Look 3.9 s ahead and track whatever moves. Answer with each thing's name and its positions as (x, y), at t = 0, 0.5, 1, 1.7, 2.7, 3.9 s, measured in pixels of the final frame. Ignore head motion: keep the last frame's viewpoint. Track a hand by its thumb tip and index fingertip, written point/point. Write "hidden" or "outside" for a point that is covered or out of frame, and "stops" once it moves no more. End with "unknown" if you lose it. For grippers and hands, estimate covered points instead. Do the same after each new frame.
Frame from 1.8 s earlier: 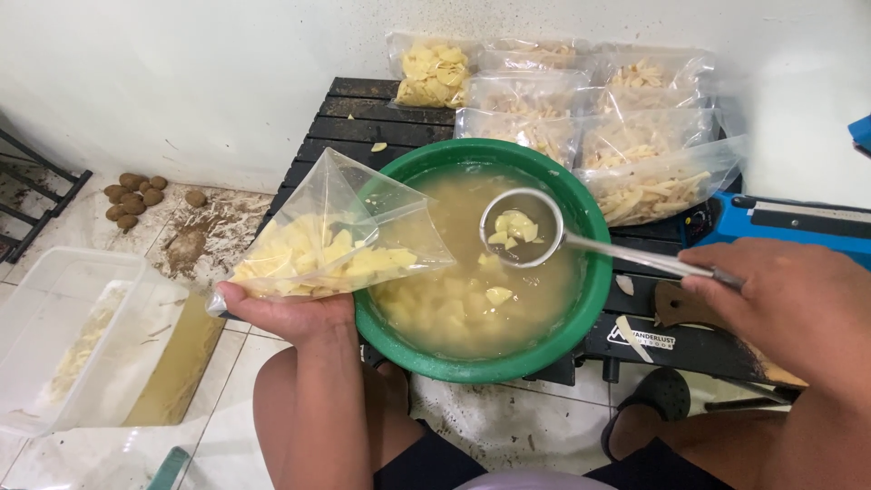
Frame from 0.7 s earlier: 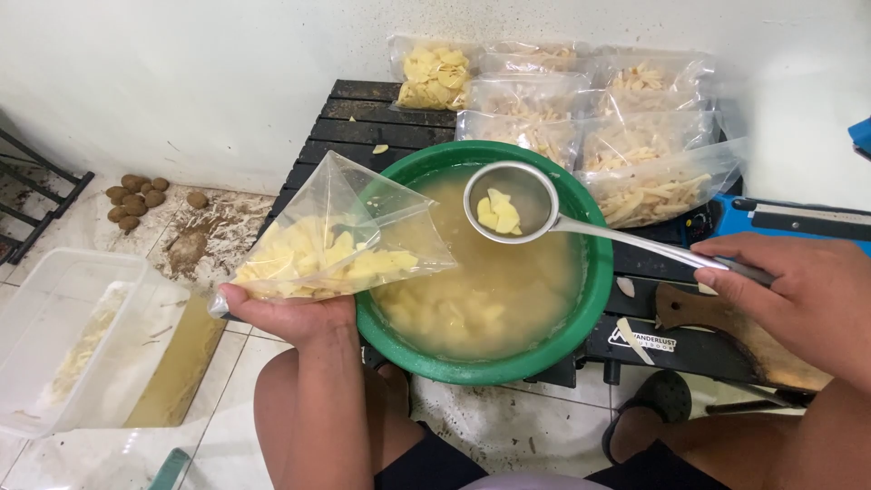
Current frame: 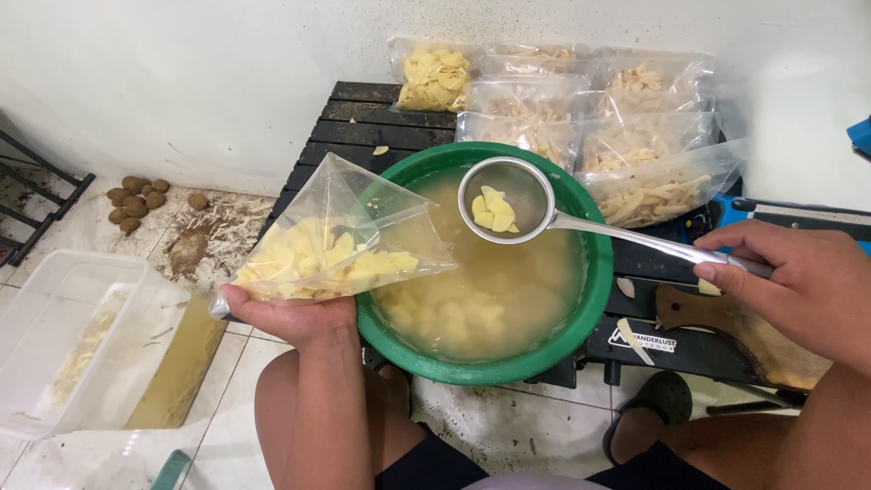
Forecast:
long-handled metal strainer: (548, 216) (548, 211) (558, 183) (544, 203) (561, 185) (570, 160)
right hand: (705, 265)/(703, 246) (704, 262)/(703, 245) (709, 250)/(706, 227) (681, 261)/(675, 245) (685, 250)/(688, 236) (691, 239)/(701, 221)

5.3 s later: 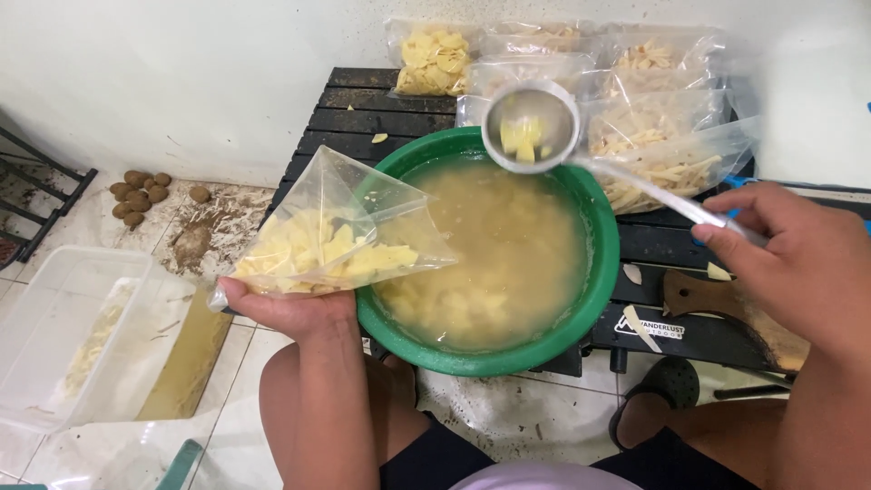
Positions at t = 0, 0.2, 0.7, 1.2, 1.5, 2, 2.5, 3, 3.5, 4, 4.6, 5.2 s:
long-handled metal strainer: (572, 155) (574, 159) (565, 182) (568, 167) (579, 138) (587, 101) (576, 131) (561, 166) (558, 183) (562, 177) (573, 117) (593, 94)
right hand: (705, 225)/(712, 206) (704, 228)/(714, 208) (692, 240)/(700, 224) (691, 232)/(701, 218) (704, 224)/(718, 202) (713, 217)/(728, 194) (707, 222)/(725, 196) (700, 239)/(696, 204) (691, 240)/(685, 215) (698, 239)/(694, 210) (706, 222)/(712, 192) (718, 216)/(728, 187)

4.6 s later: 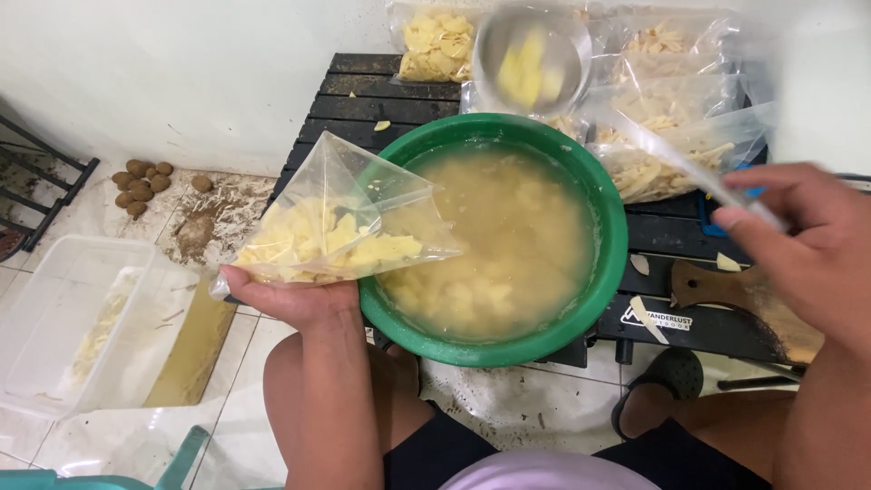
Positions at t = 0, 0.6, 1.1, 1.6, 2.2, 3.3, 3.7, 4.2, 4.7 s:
long-handled metal strainer: (582, 103) (604, 80) (599, 85) (586, 89) (595, 80) (614, 50) (574, 120) (558, 146) (565, 137)
right hand: (720, 212)/(727, 182) (732, 207)/(743, 176) (727, 209)/(736, 181) (713, 211)/(723, 186) (717, 206)/(731, 179) (719, 199)/(737, 175) (706, 212)/(716, 191) (685, 227)/(683, 206) (695, 222)/(696, 201)

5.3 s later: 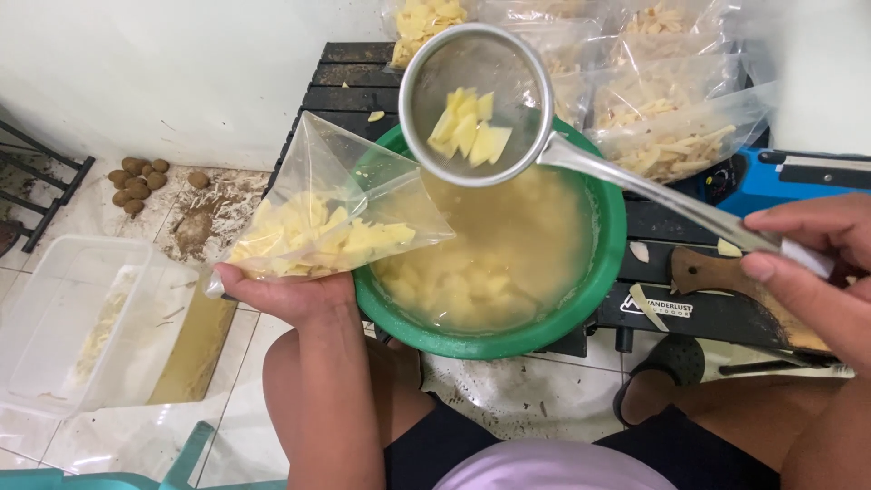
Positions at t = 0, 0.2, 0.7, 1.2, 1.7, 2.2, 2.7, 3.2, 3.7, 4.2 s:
long-handled metal strainer: (544, 146) (506, 173) (418, 193) (449, 155) (545, 152) (469, 211) (477, 248) (530, 167) (544, 225) (530, 209)
right hand: (742, 269)/(753, 219) (709, 287)/(708, 239) (608, 286)/(578, 267) (632, 269)/(619, 244) (674, 223)/(655, 197) (601, 263)/(578, 246) (625, 283)/(607, 263) (656, 233)/(645, 204) (683, 280)/(661, 251) (660, 269)/(636, 236)

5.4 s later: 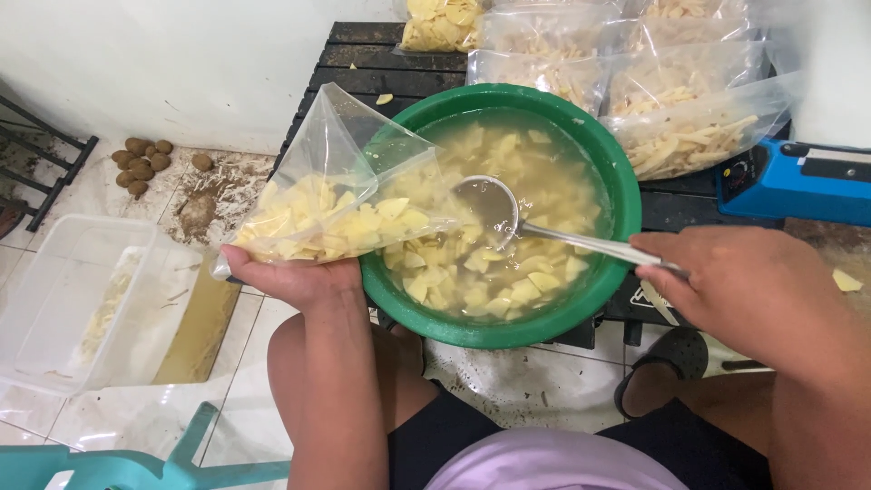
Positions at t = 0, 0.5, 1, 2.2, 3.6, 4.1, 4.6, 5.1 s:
clear plastic bag of potato slices: (338, 195) (341, 196) (339, 197) (336, 192) (333, 191) (341, 221) (362, 208) (350, 202)
long-handled metal strainer: (517, 226) (523, 234) (531, 241) (574, 214) (600, 229) (577, 218) (576, 207) (551, 220)
left hand: (229, 247)/(260, 177) (230, 248)/(257, 178) (228, 249)/(258, 176) (229, 247)/(258, 178) (225, 243)/(255, 180) (225, 260)/(264, 185) (234, 242)/(281, 168) (229, 251)/(269, 171)
right hand: (649, 274)/(640, 236) (665, 280)/(653, 245) (683, 275)/(678, 245) (726, 271)/(721, 246) (741, 303)/(727, 282) (711, 279)/(700, 268) (694, 270)/(682, 250) (679, 280)/(661, 251)

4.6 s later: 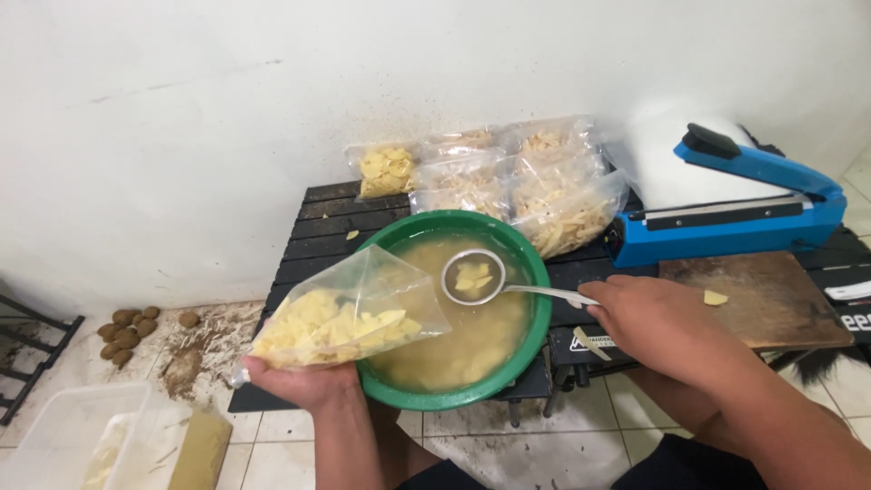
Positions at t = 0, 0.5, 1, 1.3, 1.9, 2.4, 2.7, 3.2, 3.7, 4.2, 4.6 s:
long-handled metal strainer: (504, 286) (489, 299) (492, 307) (496, 290) (497, 287) (501, 279) (494, 287) (495, 289) (497, 283) (497, 287) (491, 295)
left hand: (247, 362)/(280, 300) (244, 369)/(270, 304) (242, 392)/(262, 320) (246, 392)/(263, 324) (244, 392)/(267, 319) (245, 391)/(271, 319) stops
right hand: (594, 313)/(585, 300) (586, 322)/(572, 304) (594, 325)/(580, 307) (607, 328)/(596, 305) (593, 354)/(583, 324) (594, 352)/(583, 320) (592, 355)/(581, 324) (591, 359)/(582, 327) (591, 359)/(582, 328) (591, 365)/(585, 331) (590, 371)/(582, 336)

